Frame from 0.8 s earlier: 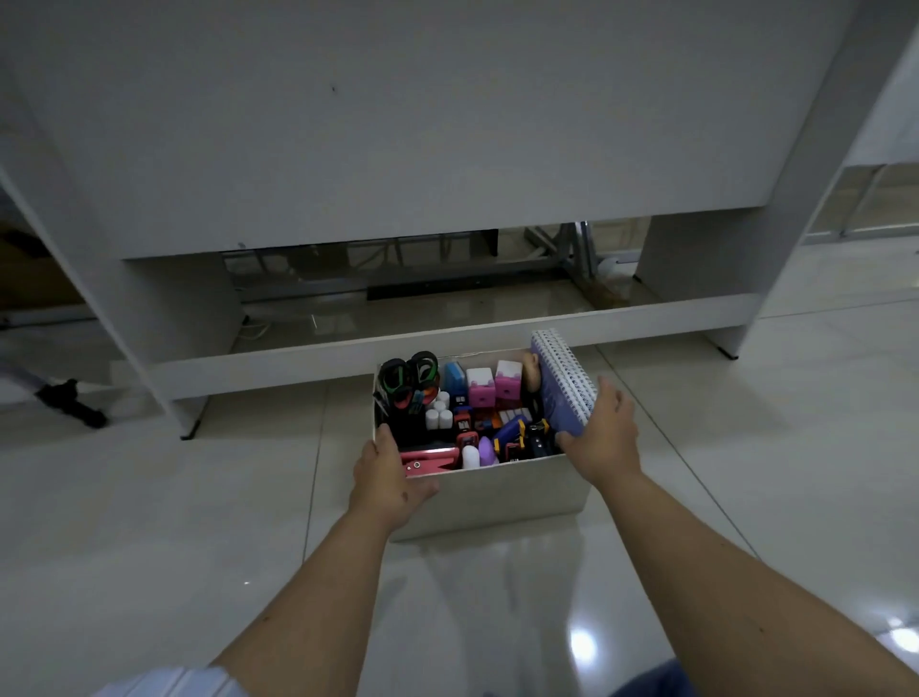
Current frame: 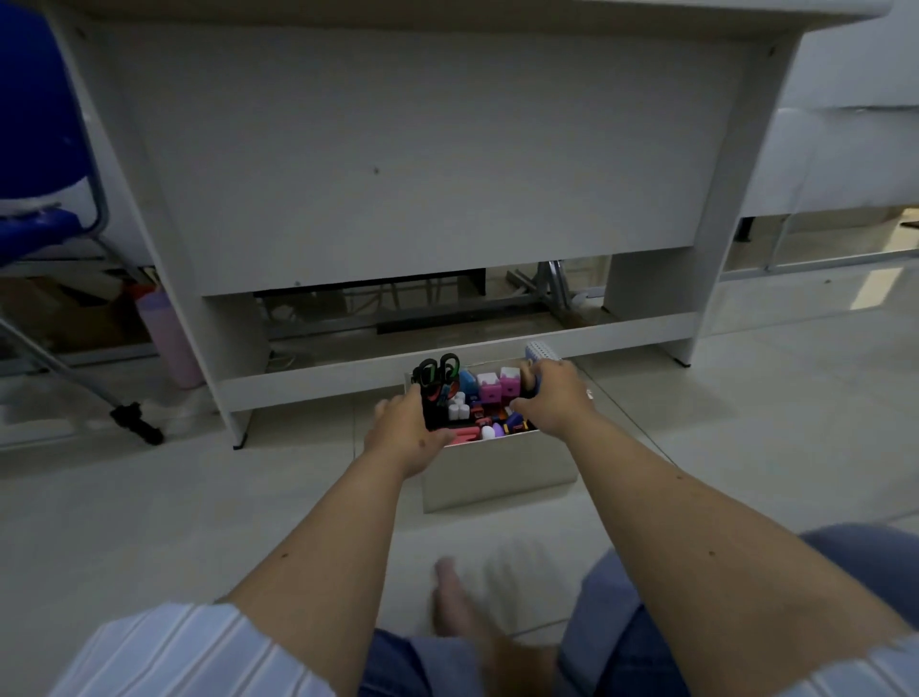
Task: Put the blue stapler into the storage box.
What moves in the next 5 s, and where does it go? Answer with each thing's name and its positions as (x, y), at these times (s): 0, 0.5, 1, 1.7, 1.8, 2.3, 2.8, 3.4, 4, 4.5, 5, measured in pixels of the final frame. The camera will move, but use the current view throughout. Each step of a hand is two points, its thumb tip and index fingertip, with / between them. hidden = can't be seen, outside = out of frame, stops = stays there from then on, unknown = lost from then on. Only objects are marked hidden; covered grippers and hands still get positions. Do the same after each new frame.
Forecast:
white storage box filled with stationery: (491, 431) (481, 431) (490, 417) (532, 406) (555, 400) (660, 379) (684, 362) (682, 357) (690, 357) (741, 357) (807, 349)
left hand: (455, 426)/(427, 387) (439, 432)/(411, 393) (451, 453)/(424, 427) (509, 435)/(483, 411) (530, 428)/(505, 405) (633, 400)/(607, 383) (649, 396)/(625, 381) (653, 389)/(622, 370) (667, 387)/(637, 373) (715, 388)/(705, 358) (784, 376)/(760, 355)
right hand: (510, 404)/(524, 381) (502, 397)/(520, 379) (535, 415)/(557, 401) (593, 410)/(599, 384) (614, 405)/(622, 379) (727, 391)/(731, 367) (753, 383)/(760, 349) (742, 373)/(754, 353) (773, 383)/(754, 351) (826, 384)/(812, 356) (882, 376)/(878, 349)

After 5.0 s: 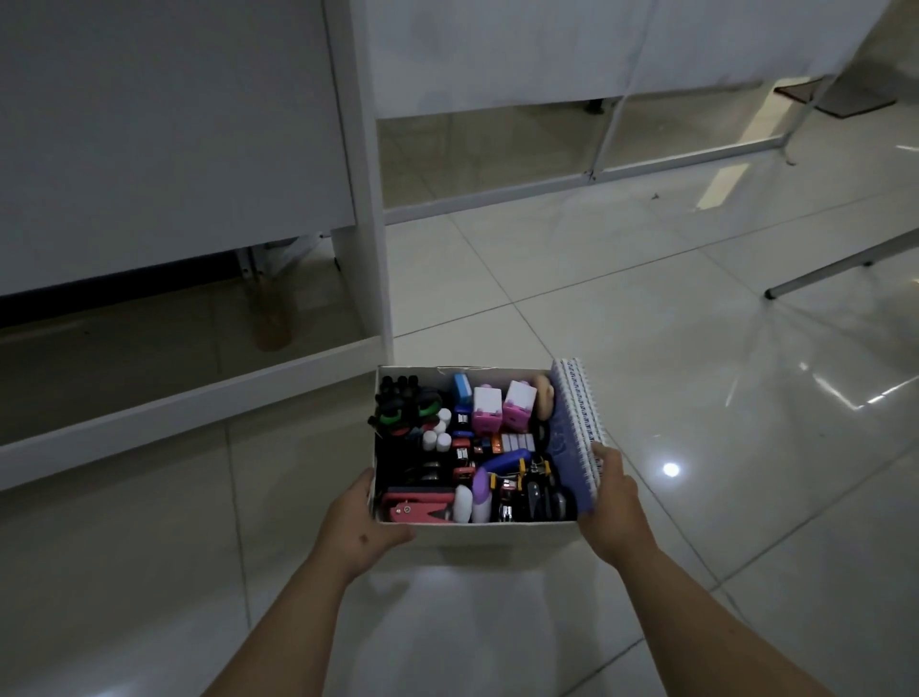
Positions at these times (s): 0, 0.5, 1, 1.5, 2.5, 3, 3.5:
white storage box filled with stationery: (481, 454) (522, 402) (523, 397) (509, 363) (491, 348) (471, 333) (445, 314)
left hand: (412, 536)/(400, 478) (449, 452)/(451, 408) (547, 467)/(474, 437) (499, 380)/(446, 377) (481, 425)/(473, 388) (444, 402)/(422, 373) (413, 356)/(374, 341)
right hand: (571, 501)/(584, 445) (606, 455)/(618, 402) (583, 451)/(619, 399) (541, 423)/(580, 382) (546, 388)/(592, 346) (524, 377)/(532, 348) (491, 335)/(501, 316)

